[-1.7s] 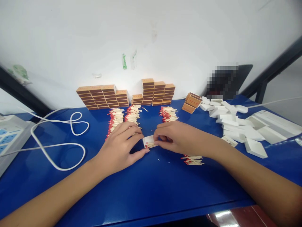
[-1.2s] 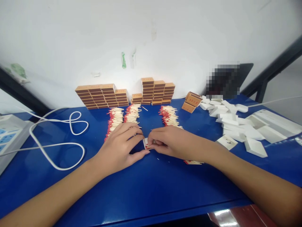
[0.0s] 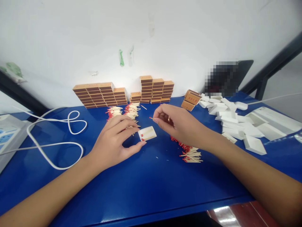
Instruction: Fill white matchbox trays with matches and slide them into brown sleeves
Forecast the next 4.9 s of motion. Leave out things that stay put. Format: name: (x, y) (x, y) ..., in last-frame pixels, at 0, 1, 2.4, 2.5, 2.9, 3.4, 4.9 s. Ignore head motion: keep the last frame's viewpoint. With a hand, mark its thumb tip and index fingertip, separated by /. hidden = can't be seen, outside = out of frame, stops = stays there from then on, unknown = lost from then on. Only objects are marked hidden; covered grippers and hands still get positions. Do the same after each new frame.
red-tipped match: (152, 119) (150, 120) (150, 123) (149, 123) (144, 137) hidden hidden
right hand: (154, 120)/(156, 121) (156, 122)/(155, 123) (154, 123)/(153, 126) (154, 123)/(153, 126) (147, 135)/(147, 138) (148, 136)/(149, 137) (176, 124)/(177, 126)

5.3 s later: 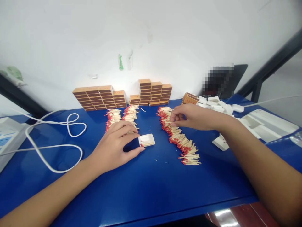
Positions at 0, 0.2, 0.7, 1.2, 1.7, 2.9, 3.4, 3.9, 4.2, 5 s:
red-tipped match: hidden hidden hidden (166, 123) (160, 125) (147, 142) hidden hidden hidden hidden
right hand: (173, 124)/(176, 126) (172, 124)/(176, 126) (170, 122)/(173, 124) (170, 125)/(174, 127) (164, 126)/(170, 129) (152, 141)/(151, 145) (152, 141)/(149, 144) (176, 122)/(176, 122) (175, 128)/(176, 128) (173, 129)/(178, 129)

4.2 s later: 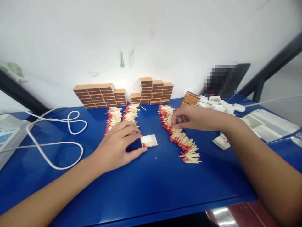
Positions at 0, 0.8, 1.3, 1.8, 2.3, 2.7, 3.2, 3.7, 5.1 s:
small bunch of red-tipped matches: hidden hidden hidden hidden (170, 131) (171, 134) (165, 130) (160, 130) (159, 123)
right hand: (175, 126)/(177, 127) (174, 127)/(178, 127) (174, 124)/(174, 123) (168, 124)/(174, 128) (171, 132)/(178, 135) (176, 135)/(180, 137) (168, 131)/(175, 133) (163, 131)/(168, 133) (162, 124)/(166, 126)

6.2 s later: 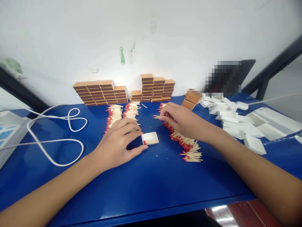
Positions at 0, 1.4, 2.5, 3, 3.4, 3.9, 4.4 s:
small bunch of red-tipped matches: (157, 117) (146, 134) (147, 136) (147, 137) hidden hidden hidden
right hand: (161, 117)/(165, 121) (150, 134)/(153, 136) (150, 136)/(153, 139) (151, 136)/(153, 138) (149, 138)/(151, 140) (151, 136)/(151, 138) (172, 118)/(174, 120)

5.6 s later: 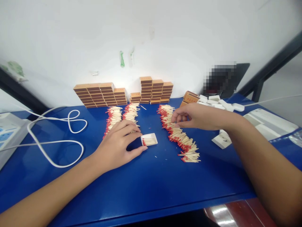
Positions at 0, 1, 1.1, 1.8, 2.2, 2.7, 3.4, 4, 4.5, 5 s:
red-tipped match: hidden hidden hidden (172, 131) (172, 129) (149, 140) hidden hidden hidden hidden
red-tipped match: hidden hidden hidden hidden hidden hidden hidden (174, 131) (162, 129) (150, 139)
right hand: (174, 126)/(176, 126) (167, 118)/(170, 122) (172, 121)/(174, 123) (178, 131)/(181, 131) (175, 129)/(180, 129) (154, 140)/(155, 141) (175, 124)/(175, 125) (178, 130)/(181, 130) (166, 133)/(170, 134) (155, 140)/(156, 142)

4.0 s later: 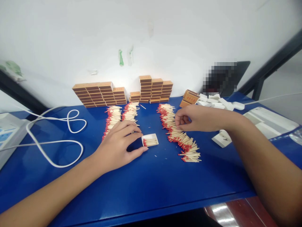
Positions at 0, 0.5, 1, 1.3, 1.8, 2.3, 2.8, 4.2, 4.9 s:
red-tipped match: (174, 131) (162, 128) (149, 139) (149, 139) hidden hidden hidden hidden hidden
right hand: (178, 130)/(181, 130) (166, 132)/(170, 133) (155, 139)/(156, 141) (154, 139)/(155, 141) (156, 131)/(157, 134) (179, 131)/(180, 131) (179, 131)/(182, 130) (162, 126)/(164, 128) (176, 130)/(180, 132)

